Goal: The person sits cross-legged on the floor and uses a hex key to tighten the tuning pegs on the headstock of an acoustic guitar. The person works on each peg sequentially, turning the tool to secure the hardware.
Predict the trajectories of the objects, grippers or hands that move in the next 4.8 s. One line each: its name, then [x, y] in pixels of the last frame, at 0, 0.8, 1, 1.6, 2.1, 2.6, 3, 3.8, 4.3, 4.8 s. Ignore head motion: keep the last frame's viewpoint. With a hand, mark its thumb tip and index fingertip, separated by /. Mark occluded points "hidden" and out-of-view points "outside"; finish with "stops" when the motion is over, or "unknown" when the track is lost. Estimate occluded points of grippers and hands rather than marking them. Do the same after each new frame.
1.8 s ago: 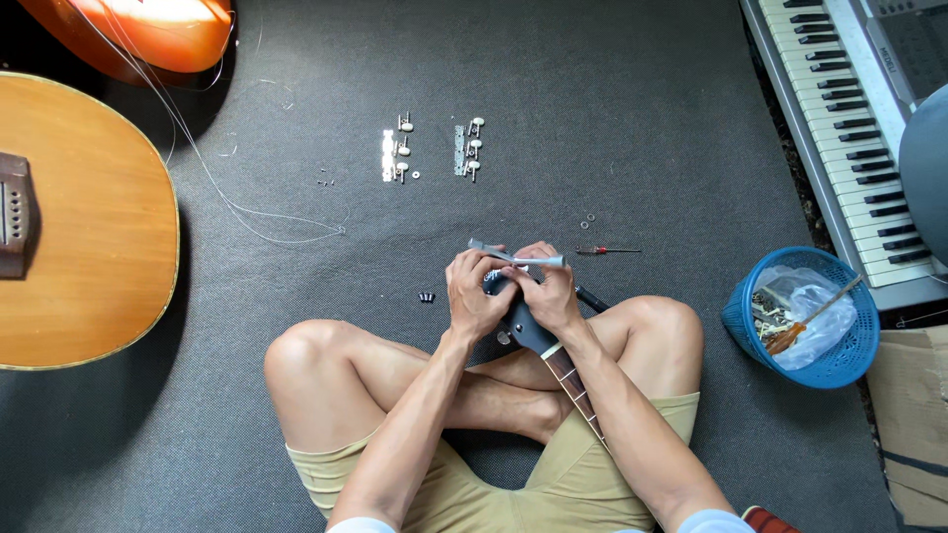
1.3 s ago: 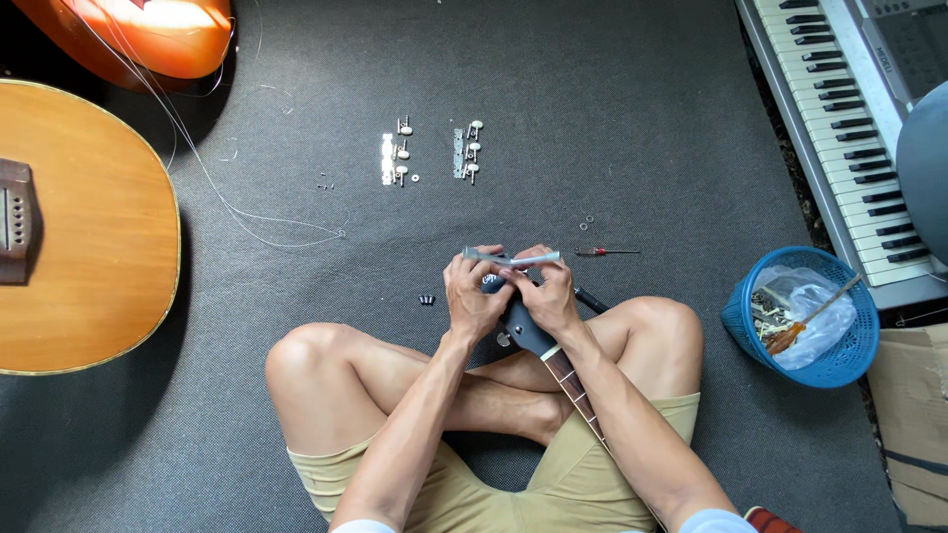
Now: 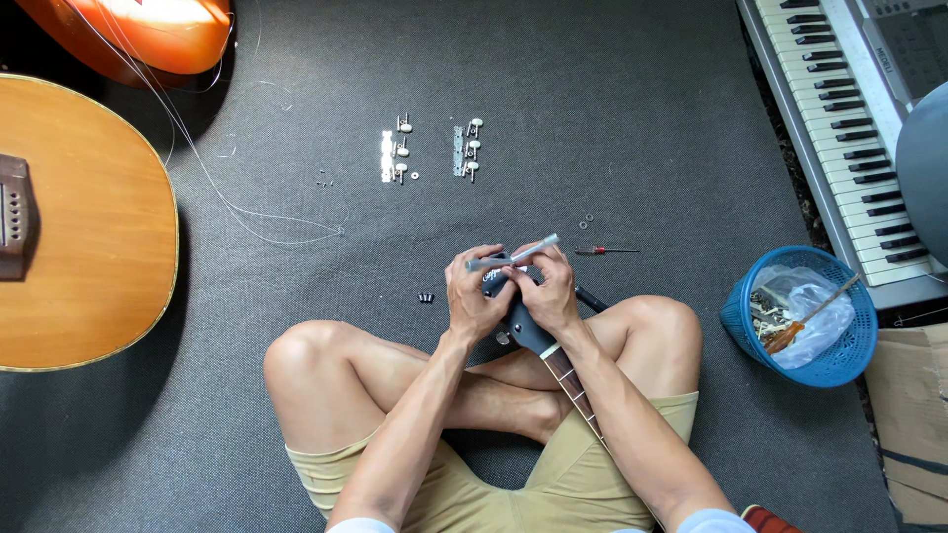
silver Y-shaped socket wrench: [512, 259] [512, 257] [512, 258] [511, 259] [513, 260] [511, 259] [509, 260] [534, 251] [569, 236] [592, 237]
left hand: [511, 279]/[506, 272] [508, 277]/[507, 275] [507, 276]/[504, 275] [509, 274]/[504, 274] [510, 276]/[503, 276] [507, 277]/[506, 275] [510, 278]/[504, 275] [496, 278]/[501, 267] [511, 281]/[509, 275] [509, 259]/[509, 259]
right hand: [503, 267]/[515, 268] [507, 267]/[513, 267] [504, 266]/[513, 265] [507, 267]/[516, 266] [503, 267]/[509, 267] [505, 267]/[511, 265] [505, 265]/[509, 268] [535, 251]/[521, 252] [565, 243]/[554, 241] [588, 245]/[579, 241]

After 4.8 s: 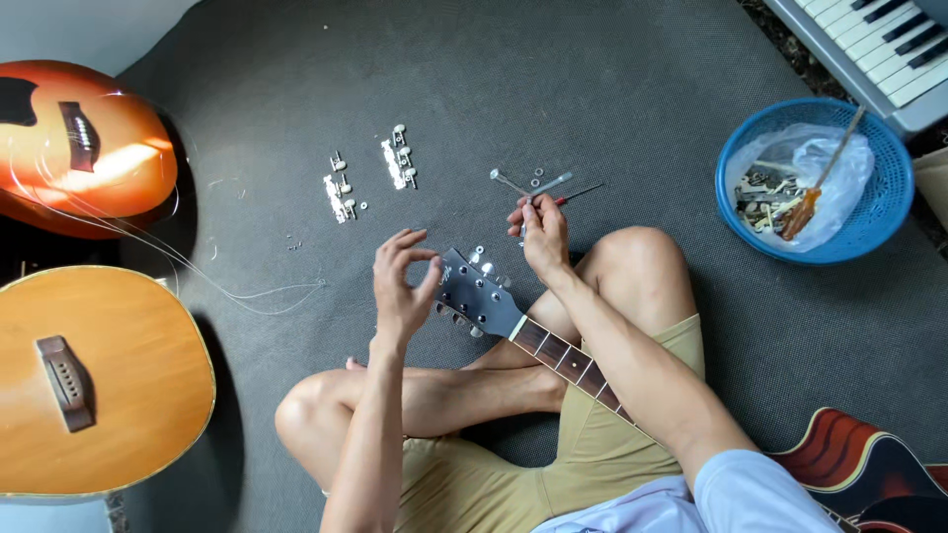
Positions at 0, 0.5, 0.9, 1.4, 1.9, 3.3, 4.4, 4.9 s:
silver Y-shaped socket wrench: [529, 195] [526, 201] [531, 207] [474, 232] [452, 276] [454, 276] [471, 271] [469, 268]
left hand: [435, 259]/[435, 259] [409, 298]/[408, 304] [429, 274]/[419, 260] [446, 284]/[410, 269] [433, 290]/[418, 274] [421, 275]/[408, 259] [464, 278]/[465, 270] [464, 278]/[464, 270]
right hand: [528, 205]/[518, 205] [524, 210]/[516, 211] [518, 213]/[521, 220] [466, 245]/[463, 240] [445, 287]/[445, 279] [458, 289]/[458, 285] [469, 282]/[470, 283] [470, 286]/[469, 285]

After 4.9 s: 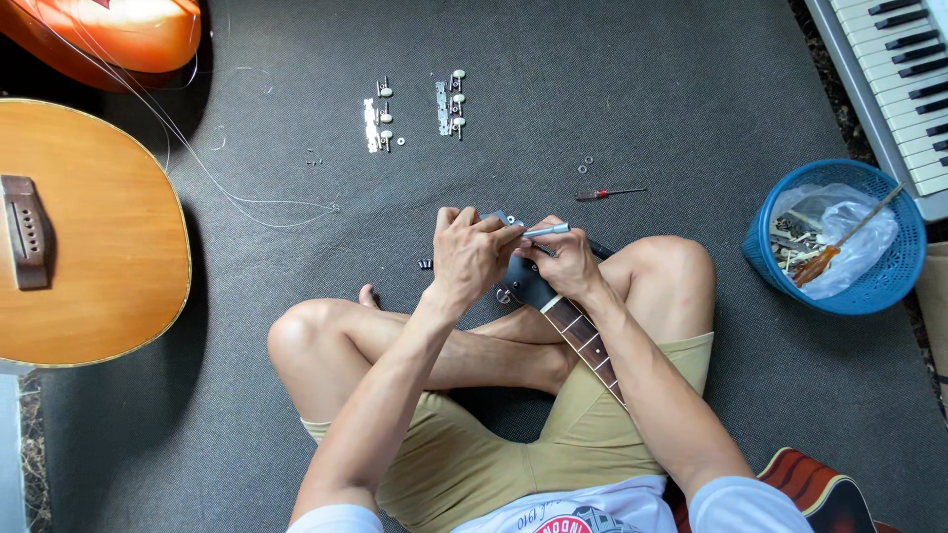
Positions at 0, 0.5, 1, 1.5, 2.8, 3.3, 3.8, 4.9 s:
left hand: [522, 240]/[523, 232] [517, 239]/[507, 245] [523, 215]/[509, 258] [521, 246]/[517, 238] [523, 242]/[516, 235] [524, 237]/[516, 233] [517, 241]/[515, 239] [524, 250]/[518, 245]

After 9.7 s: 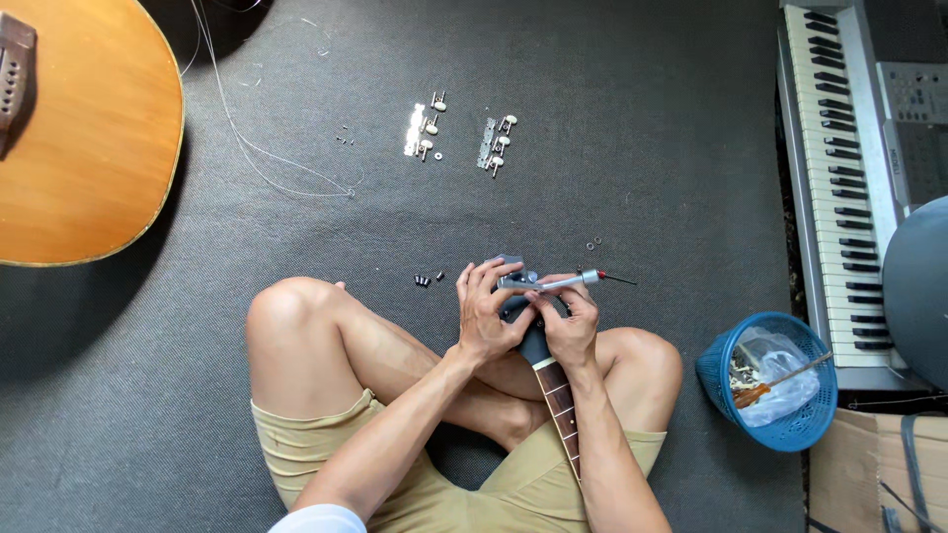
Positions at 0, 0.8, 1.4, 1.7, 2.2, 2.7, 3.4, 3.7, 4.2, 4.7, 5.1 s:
left hand: [535, 303]/[531, 296] [531, 309]/[532, 301] [535, 304]/[536, 282] [535, 301]/[532, 271] [533, 298]/[527, 275] [535, 296]/[533, 280] [532, 297]/[529, 287] [530, 295]/[529, 266] [532, 299]/[533, 293] stops

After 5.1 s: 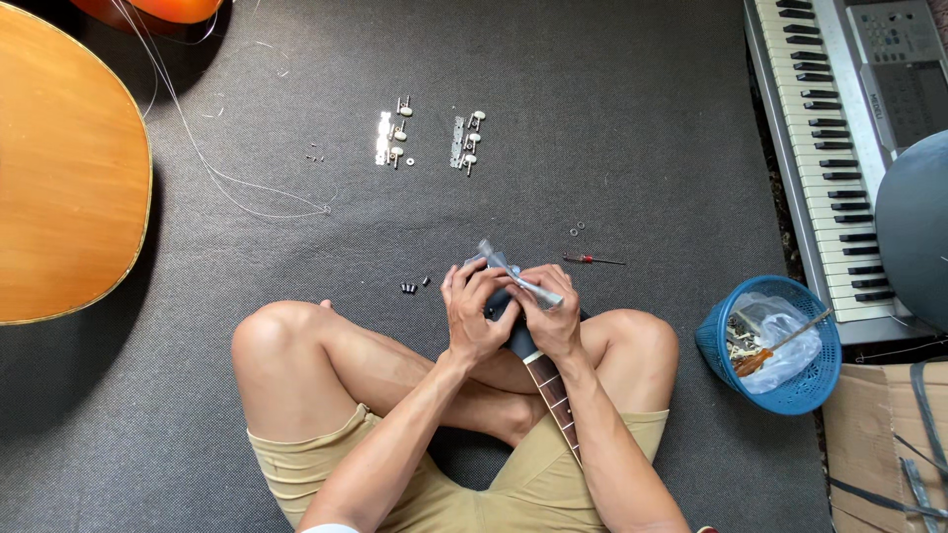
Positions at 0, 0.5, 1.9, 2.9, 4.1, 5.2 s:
silver Y-shaped socket wrench: [517, 278] [519, 279] [525, 281] [577, 266] [563, 280] [531, 309]
small metal tuner bushing: hidden hidden hidden [519, 295] hidden [424, 286]
left hand: [516, 298]/[513, 287] [516, 298]/[512, 289] [516, 296]/[510, 295] [516, 303]/[514, 296] [431, 249]/[428, 247] [524, 326]/[522, 313]
right hand: [507, 285]/[515, 285] [507, 287]/[513, 288] [512, 290]/[521, 288] [572, 271]/[560, 267] [547, 281]/[551, 270] [518, 315]/[527, 316]

